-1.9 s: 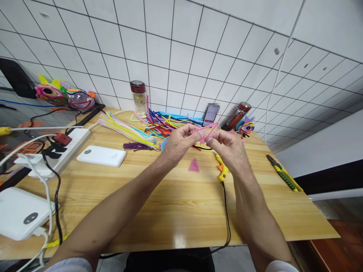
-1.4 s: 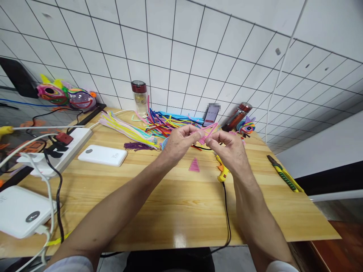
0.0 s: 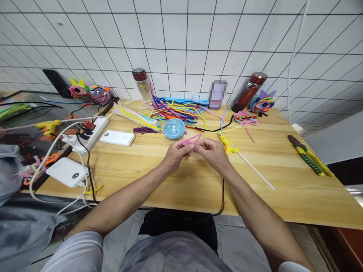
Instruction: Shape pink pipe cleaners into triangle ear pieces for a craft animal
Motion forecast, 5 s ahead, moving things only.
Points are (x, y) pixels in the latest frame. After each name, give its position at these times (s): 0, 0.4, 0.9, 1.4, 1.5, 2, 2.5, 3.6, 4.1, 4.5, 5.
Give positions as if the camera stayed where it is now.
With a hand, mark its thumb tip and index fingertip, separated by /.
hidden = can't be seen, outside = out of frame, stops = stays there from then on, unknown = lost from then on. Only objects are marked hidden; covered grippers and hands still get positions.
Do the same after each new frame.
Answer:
left hand: (196, 145)/(191, 148) (192, 145)/(189, 150) (186, 141)/(186, 147) (191, 146)/(189, 150) (190, 146)/(188, 149) (191, 144)/(189, 150) (190, 144)/(189, 150) (190, 154)/(190, 141) (188, 150)/(191, 146) (189, 150)/(191, 150) (188, 147)/(188, 147)
right hand: (194, 147)/(196, 152) (192, 148)/(193, 153) (193, 149)/(195, 153) (191, 148)/(193, 152) (192, 148)/(192, 152) (195, 149)/(195, 153) (193, 149)/(193, 153) (192, 148)/(196, 149) (186, 150)/(190, 147) (185, 150)/(191, 149) (188, 149)/(192, 150)

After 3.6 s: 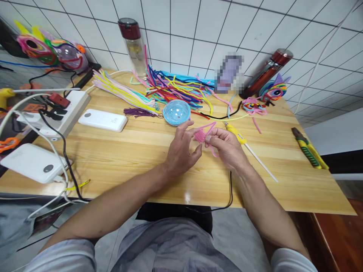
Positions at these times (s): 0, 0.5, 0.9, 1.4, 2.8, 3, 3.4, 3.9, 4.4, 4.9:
left hand: (198, 145)/(200, 130) (195, 141)/(200, 135) (198, 140)/(199, 141) (197, 136)/(196, 137) (198, 133)/(194, 136) (198, 133)/(194, 136) (198, 133)/(194, 136) (203, 138)/(198, 136) (197, 133)/(193, 136) (197, 134)/(193, 137)
right hand: (204, 138)/(206, 140) (198, 142)/(200, 137) (196, 141)/(201, 139) (197, 140)/(202, 140) (202, 138)/(206, 138) (201, 138)/(206, 138) (202, 140)/(202, 137) (203, 138)/(205, 142) (202, 140)/(205, 144) (200, 141)/(205, 145)

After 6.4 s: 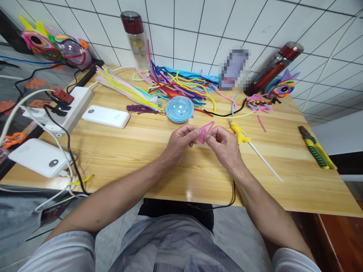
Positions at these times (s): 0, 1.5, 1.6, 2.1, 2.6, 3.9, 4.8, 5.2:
left hand: (203, 131)/(199, 134) (203, 141)/(205, 134) (203, 141)/(204, 134) (202, 137)/(203, 134) (199, 133)/(197, 132) (200, 128)/(196, 131) stops
right hand: (205, 136)/(209, 141) (206, 137)/(206, 139) (205, 137)/(205, 139) (203, 134)/(201, 137) (198, 135)/(202, 139) (205, 133)/(206, 138) (204, 135)/(204, 137) (203, 136)/(204, 138)

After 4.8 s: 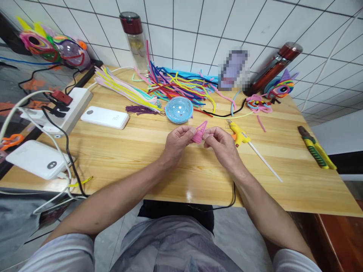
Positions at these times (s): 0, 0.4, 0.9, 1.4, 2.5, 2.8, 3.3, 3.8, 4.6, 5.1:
right hand: (203, 135)/(203, 138) (203, 136)/(203, 138) (203, 138)/(204, 139) (206, 134)/(207, 140) (207, 129)/(207, 135) (205, 132)/(206, 136) (208, 132)/(206, 131) (205, 132)/(205, 135) (207, 135)/(207, 137) (204, 137)/(204, 138)

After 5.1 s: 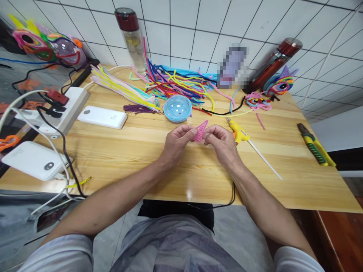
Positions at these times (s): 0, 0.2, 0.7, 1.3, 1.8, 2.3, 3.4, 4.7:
left hand: (199, 130)/(196, 132) (199, 130)/(195, 132) (197, 126)/(197, 130) (199, 132)/(194, 125) (203, 134)/(197, 136) (202, 138)/(204, 131) (201, 132)/(196, 132) (201, 131)/(197, 133)
right hand: (203, 136)/(203, 136) (203, 135)/(203, 137) (204, 133)/(205, 136) (205, 134)/(206, 136) (206, 133)/(206, 135) (205, 133)/(206, 135) (196, 133)/(201, 134) (202, 133)/(204, 135)

